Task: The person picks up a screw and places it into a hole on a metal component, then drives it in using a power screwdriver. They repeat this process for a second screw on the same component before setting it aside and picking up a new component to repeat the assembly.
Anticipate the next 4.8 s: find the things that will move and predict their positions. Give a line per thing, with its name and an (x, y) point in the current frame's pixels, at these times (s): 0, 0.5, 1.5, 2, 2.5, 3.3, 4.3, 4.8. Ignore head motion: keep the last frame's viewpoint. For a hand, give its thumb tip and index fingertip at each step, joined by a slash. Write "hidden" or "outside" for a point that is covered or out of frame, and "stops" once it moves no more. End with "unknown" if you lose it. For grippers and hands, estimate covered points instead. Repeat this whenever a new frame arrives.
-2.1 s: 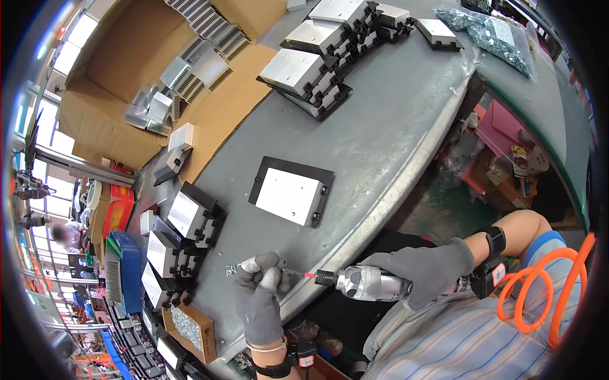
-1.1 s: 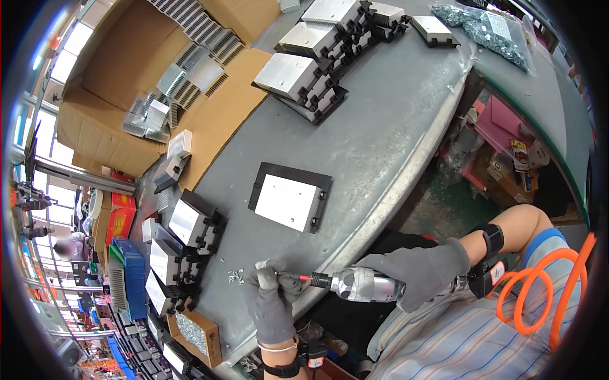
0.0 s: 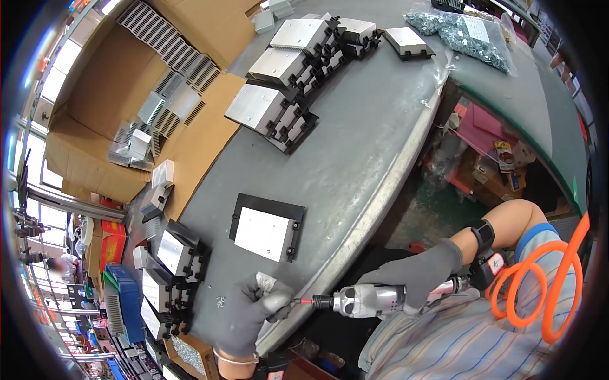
silver pneumatic screwdriver with orange hose: (373, 300) (398, 258) (386, 284) (378, 294) (379, 293) (368, 298) (357, 287) (378, 265)
silver heat sink on black plate: (265, 231) (283, 227) (289, 270) (297, 270) (297, 269) (160, 378) hidden hidden
silver heat sink on black plate: (177, 252) (177, 252) (177, 252) (177, 252) (177, 252) (177, 252) (178, 249) (178, 238)
small silver screw: (290, 301) (307, 235) (301, 271) (299, 272) hidden hidden hidden hidden
left hand: (286, 291)/(284, 292) (288, 263)/(275, 228) (269, 270)/(292, 245) (284, 262)/(292, 244) (287, 267)/(295, 244) outside/(140, 378) (188, 278)/(163, 240) (187, 252)/(167, 223)
right hand: (404, 314)/(361, 298) (423, 282)/(382, 262) (411, 304)/(371, 280) (396, 314)/(368, 291) (397, 315)/(368, 293) (393, 322)/(358, 301) (381, 308)/(345, 290) (405, 292)/(366, 270)

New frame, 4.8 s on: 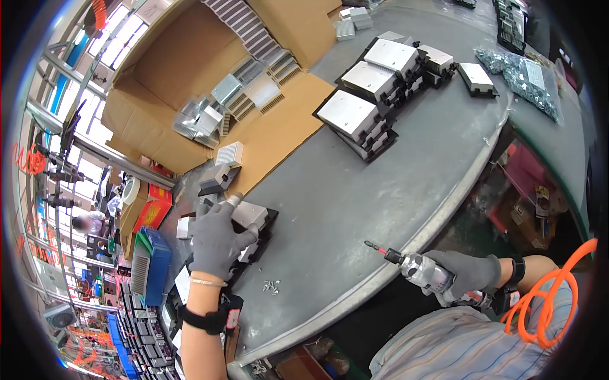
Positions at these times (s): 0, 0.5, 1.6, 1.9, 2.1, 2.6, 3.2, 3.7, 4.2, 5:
silver pneumatic screwdriver with orange hose: (429, 274) (461, 254) (413, 313) (402, 325) (401, 324) (415, 319) (433, 285) (427, 279) (426, 279) (424, 294)
silver heat sink on black plate: (249, 218) (353, 185) stops
silver heat sink on black plate: hidden hidden (338, 236) (338, 236) (338, 236) (338, 236) (343, 238) (342, 241) (342, 240) (325, 237)
small silver screw: hidden hidden hidden (320, 310) (323, 308) (349, 304) (372, 251) (366, 243) (365, 242) hidden
left hand: (256, 232)/(242, 201) (305, 205)/(273, 161) (278, 283)/(269, 278) (300, 305)/(309, 294) (313, 306)/(320, 302) (343, 297)/(337, 298) (372, 278)/(352, 220) (371, 271)/(362, 223) (371, 273)/(360, 222) (272, 269)/(259, 261)
right hand: (446, 300)/(417, 277) (475, 282)/(444, 248) (432, 333)/(406, 314) (426, 345)/(391, 317) (425, 343)/(391, 313) (440, 338)/(402, 310) (447, 310)/(424, 287) (440, 303)/(418, 280) (439, 305)/(418, 284) (439, 318)/(416, 294)

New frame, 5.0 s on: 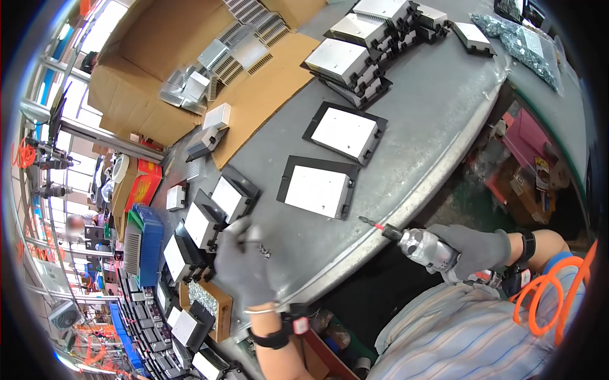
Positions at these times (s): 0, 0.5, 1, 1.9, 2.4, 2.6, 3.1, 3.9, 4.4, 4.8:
silver pneumatic screwdriver with orange hose: (431, 252) (409, 270) (404, 275) (406, 273) (421, 275) (422, 269) (424, 270) (420, 238) stops
small silver screw: hidden hidden (314, 251) (323, 252) (333, 261) (343, 248) (342, 231) (341, 209) stops
left hand: (260, 228)/(247, 220) (244, 233)/(239, 229) (307, 250)/(304, 240) (315, 249)/(318, 244) (333, 250)/(328, 248) (339, 241)/(335, 240) (346, 252)/(342, 241) (324, 218)/(335, 166) (326, 214)/(331, 167) (318, 211)/(338, 167)
right hand: (450, 279)/(423, 252) (433, 297)/(401, 264) (433, 300)/(397, 265) (431, 298)/(398, 263) (452, 295)/(402, 284) (448, 295)/(406, 261) (452, 291)/(410, 268) (442, 263)/(412, 241) stops

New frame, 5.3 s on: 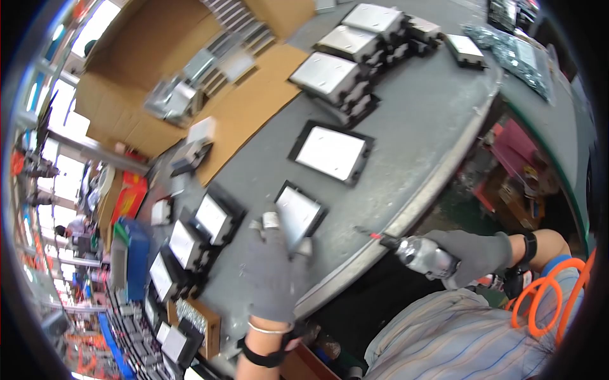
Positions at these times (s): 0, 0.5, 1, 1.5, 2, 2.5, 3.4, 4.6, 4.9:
silver pneumatic screwdriver with orange hose: (428, 258) (411, 273) (398, 292) (390, 299) (391, 300) (404, 298) (410, 276) (419, 275) (403, 279)
silver heat sink on black plate: (296, 215) (317, 233) (317, 233) (317, 233) (317, 233) (317, 233) (319, 234) (261, 172) (249, 177)
small silver screw: hidden hidden hidden hidden (309, 288) (321, 284) (338, 245) hidden hidden
left hand: (305, 245)/(271, 207) (254, 277)/(234, 269) (243, 268)/(233, 266) (268, 274)/(270, 268) (304, 289)/(307, 278) (315, 280)/(324, 276) (353, 259)/(308, 208) (270, 181)/(246, 151) (253, 259)/(246, 251)
right hand: (450, 287)/(420, 261) (431, 298)/(399, 271) (422, 315)/(386, 281) (415, 323)/(378, 284) (418, 321)/(379, 289) (434, 318)/(388, 301) (427, 304)/(402, 275) (436, 300)/(412, 277) (424, 303)/(397, 281)

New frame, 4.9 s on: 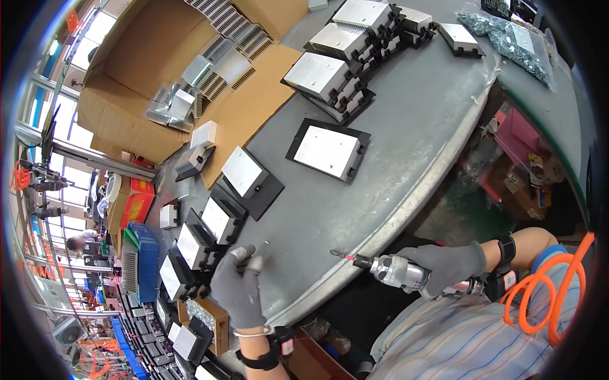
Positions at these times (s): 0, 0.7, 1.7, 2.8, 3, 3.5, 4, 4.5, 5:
silver pneumatic screwdriver with orange hose: (403, 274) (397, 279) (400, 278) (447, 224) (431, 248) (423, 254) (421, 254) (429, 258) (403, 285)
silver heat sink on black plate: (327, 150) (327, 150) (327, 150) (334, 171) (327, 211) (325, 215) (323, 215) (328, 211) (319, 208)
small silver screw: hidden hidden (322, 254) (378, 177) (358, 212) (350, 220) (350, 216) hidden hidden
left hand: (256, 257)/(249, 249) (271, 246)/(265, 239) (320, 251)/(317, 250) (367, 199)/(342, 145) (367, 239)/(336, 189) (361, 245)/(335, 195) (354, 240)/(337, 194) (350, 243)/(341, 190) (256, 262)/(248, 259)
right hand: (424, 297)/(397, 275) (418, 303)/(388, 274) (428, 302)/(389, 263) (465, 253)/(435, 226) (449, 272)/(420, 246) (440, 280)/(410, 251) (437, 282)/(412, 254) (449, 288)/(421, 262) (424, 307)/(397, 281)

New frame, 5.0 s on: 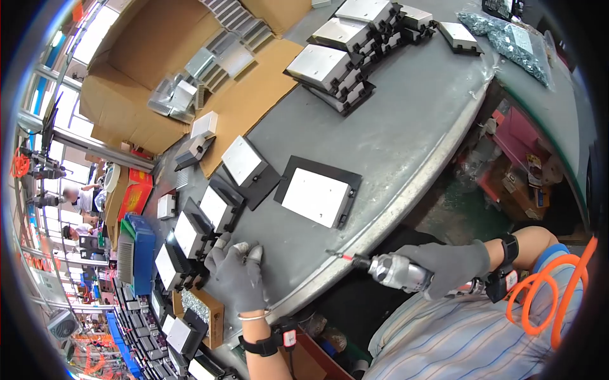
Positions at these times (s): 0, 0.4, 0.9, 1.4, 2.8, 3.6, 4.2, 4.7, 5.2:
silver pneumatic screwdriver with orange hose: (403, 274) (394, 281) (394, 282) (418, 257) (436, 246) (425, 255) (404, 279) (405, 278) (416, 271)
silver heat sink on black plate: (318, 194) (318, 194) (318, 194) (318, 194) (334, 196) stops
small silver screw: hidden (305, 260) (311, 260) (341, 222) hidden hidden hidden hidden hidden
small silver screw: hidden hidden hidden hidden hidden hidden hidden (327, 256) (332, 244)
left hand: (253, 251)/(246, 248) (295, 253)/(297, 250) (300, 254)/(312, 254) (352, 242)/(297, 197) (341, 222)/(323, 170) (306, 234)/(291, 232) (305, 255)/(300, 247) (316, 251)/(322, 250) (343, 240)/(338, 235)
right hand: (424, 297)/(396, 270) (420, 305)/(382, 268) (422, 305)/(384, 273) (439, 283)/(408, 257) (456, 273)/(430, 249) (446, 283)/(410, 253) (431, 302)/(392, 270) (434, 304)/(393, 267) (442, 296)/(407, 267)

